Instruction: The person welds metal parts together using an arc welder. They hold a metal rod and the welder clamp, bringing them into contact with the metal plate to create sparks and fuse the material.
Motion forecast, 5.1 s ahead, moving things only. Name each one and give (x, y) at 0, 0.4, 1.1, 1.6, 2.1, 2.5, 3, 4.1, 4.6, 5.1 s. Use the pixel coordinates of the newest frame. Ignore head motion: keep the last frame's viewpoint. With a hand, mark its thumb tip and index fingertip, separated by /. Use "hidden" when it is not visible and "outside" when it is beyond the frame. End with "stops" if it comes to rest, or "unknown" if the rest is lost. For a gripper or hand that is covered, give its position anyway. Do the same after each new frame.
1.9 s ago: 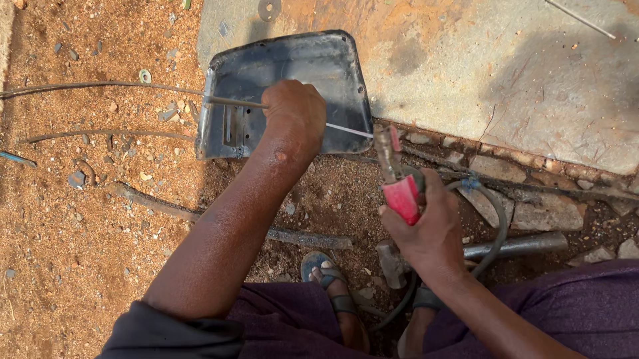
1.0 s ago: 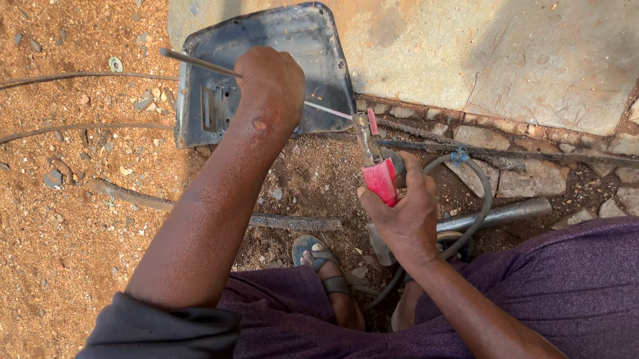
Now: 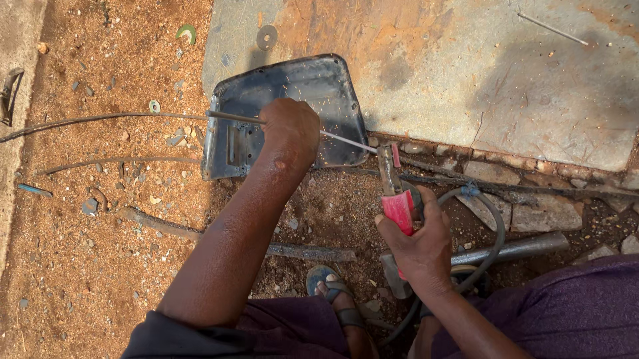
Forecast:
left hand: (294, 140)/(296, 125) (289, 134)/(288, 121) (292, 141)/(293, 129) (289, 142)/(289, 130) (286, 145)/(284, 136) (287, 143)/(289, 130) (290, 140)/(291, 128) (288, 148)/(288, 137) stops
right hand: (378, 219)/(415, 187) (381, 219)/(408, 195) (378, 215)/(398, 195) (379, 216)/(402, 195) (377, 218)/(402, 197) (376, 218)/(399, 196) (383, 218)/(405, 198) stops

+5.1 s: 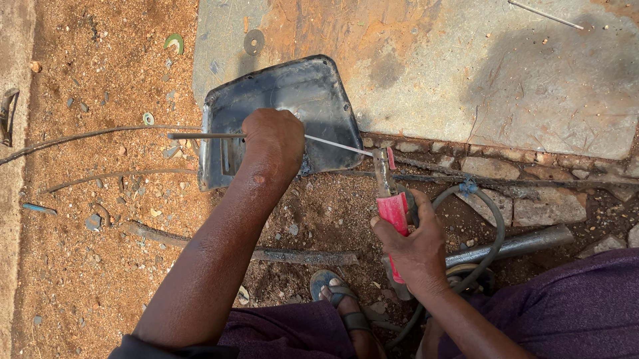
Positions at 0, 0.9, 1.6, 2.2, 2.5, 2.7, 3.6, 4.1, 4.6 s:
red welding clamp with electrode: (391, 211) (396, 205) (384, 211) (374, 218) (380, 212) (378, 211) (400, 205) (388, 206) (384, 205)
long gray metal rod: (238, 136) (227, 133) (217, 141) (226, 143) (228, 144) (228, 143) (238, 139) (241, 137) (242, 136)
right hand: (375, 221)/(402, 194) (381, 212)/(408, 187) (367, 225)/(404, 188) (363, 232)/(399, 189) (365, 225)/(403, 184) (365, 226)/(404, 185) (380, 212)/(404, 194) (371, 217)/(405, 184) (369, 217)/(401, 183)

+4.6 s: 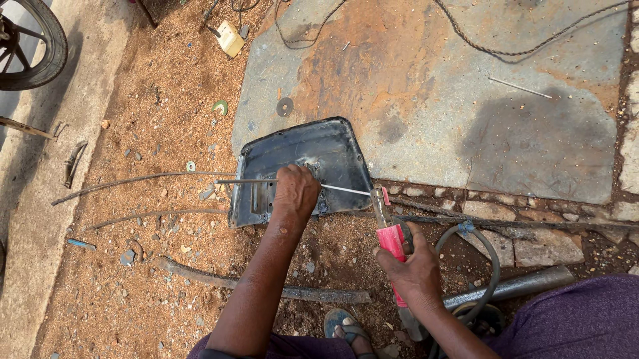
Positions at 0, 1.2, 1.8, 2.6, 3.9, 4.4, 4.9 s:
red welding clamp with electrode: (390, 241) (411, 236) (400, 245) (393, 245) (404, 248) (395, 246) (393, 246)
long gray metal rod: (268, 181) (231, 201) (245, 210) (264, 205) (241, 210) (261, 211) (266, 211)
left hand: (301, 190)/(295, 186) (283, 199)/(276, 198) (292, 205)/(287, 201) (299, 202)/(294, 199) (291, 196)/(290, 193) (301, 197)/(291, 195) (304, 199)/(294, 197)
right hand: (377, 252)/(406, 223) (394, 245)/(427, 221) (385, 254)/(410, 227) (378, 256)/(412, 226) (390, 259)/(415, 233) (380, 258)/(409, 227) (378, 258)/(404, 228)

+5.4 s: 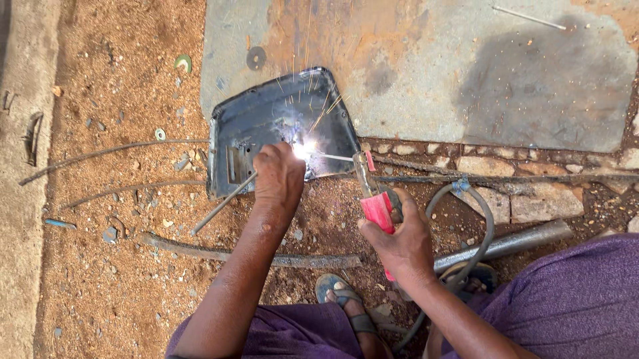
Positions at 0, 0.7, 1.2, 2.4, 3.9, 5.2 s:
red welding clamp with electrode: (376, 210) (383, 208) (378, 208) (378, 209) (388, 203) (388, 202)
long gray metal rod: (246, 183) (238, 180) (236, 182) (239, 183) (215, 248) (222, 244)
left hand: (279, 167)/(272, 165) (278, 166)/(270, 164) (278, 165)/(273, 159) (275, 166)/(270, 161) (246, 205)/(247, 198) (258, 200)/(258, 192)
right hand: (362, 224)/(396, 189) (370, 220)/(399, 189) (365, 221)/(395, 189) (364, 220)/(394, 189) (368, 213)/(400, 178) (373, 212)/(397, 173)

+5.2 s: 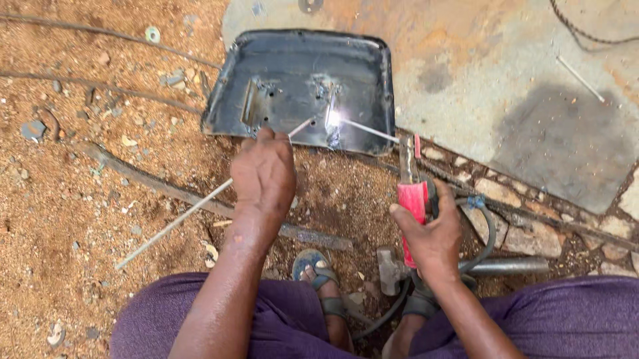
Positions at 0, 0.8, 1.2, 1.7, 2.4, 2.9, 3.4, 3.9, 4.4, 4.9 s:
red welding clamp with electrode: (412, 201) (424, 205) (418, 203) (432, 203) (431, 207) (424, 207) (417, 205) (417, 204) (426, 209) (415, 214)
long gray metal rod: (220, 189) (218, 184) (223, 187) (226, 182) (256, 175) (264, 168) (270, 173) (272, 170) (274, 171) (266, 165)
left hand: (276, 155)/(278, 147) (274, 157)/(271, 148) (272, 150)/(275, 141) (278, 151)/(279, 142) (305, 150)/(304, 142) (314, 141)/(307, 137) (317, 148)/(312, 146) (315, 148)/(310, 143) (315, 147)/(311, 139) (313, 145)/(311, 137)
right hand: (395, 207)/(429, 178) (406, 214)/(444, 184) (401, 210)/(433, 182) (412, 211)/(446, 182) (413, 215)/(447, 184) (407, 218)/(444, 184) (401, 215)/(435, 185) (399, 214)/(432, 184) (413, 206)/(428, 194) (397, 228)/(423, 188)

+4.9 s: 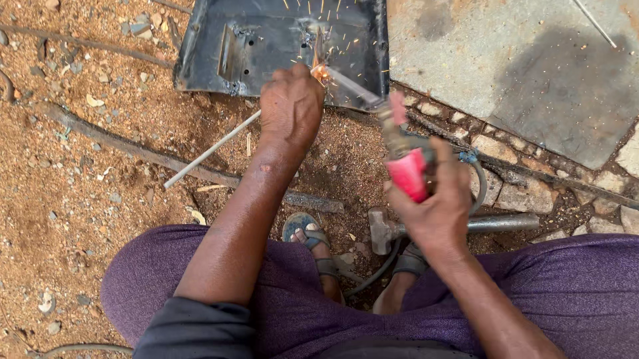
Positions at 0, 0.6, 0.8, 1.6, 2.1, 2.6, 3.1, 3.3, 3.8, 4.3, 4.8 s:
red welding clamp with electrode: (406, 172) (406, 160) (406, 159) (410, 159) (403, 157) (400, 155) (403, 154) (412, 155) (401, 156) (403, 157) (421, 156)
left hand: (297, 99)/(295, 91) (297, 101)/(294, 92) (301, 102)/(298, 95) (299, 95)/(292, 87) (296, 97)/(293, 89) (297, 102)/(295, 92) (294, 102)/(293, 90) (299, 96)/(295, 87) (292, 104)/(291, 92) (300, 98)/(294, 90) (292, 84)/(292, 80)
right hand: (387, 187)/(416, 144) (394, 174)/(438, 130) (393, 173)/(436, 129) (394, 170)/(443, 129) (386, 171)/(432, 130) (384, 168)/(431, 127) (389, 165)/(437, 123) (395, 165)/(439, 128) (386, 169)/(429, 129) (386, 170)/(423, 133) (404, 166)/(442, 130)

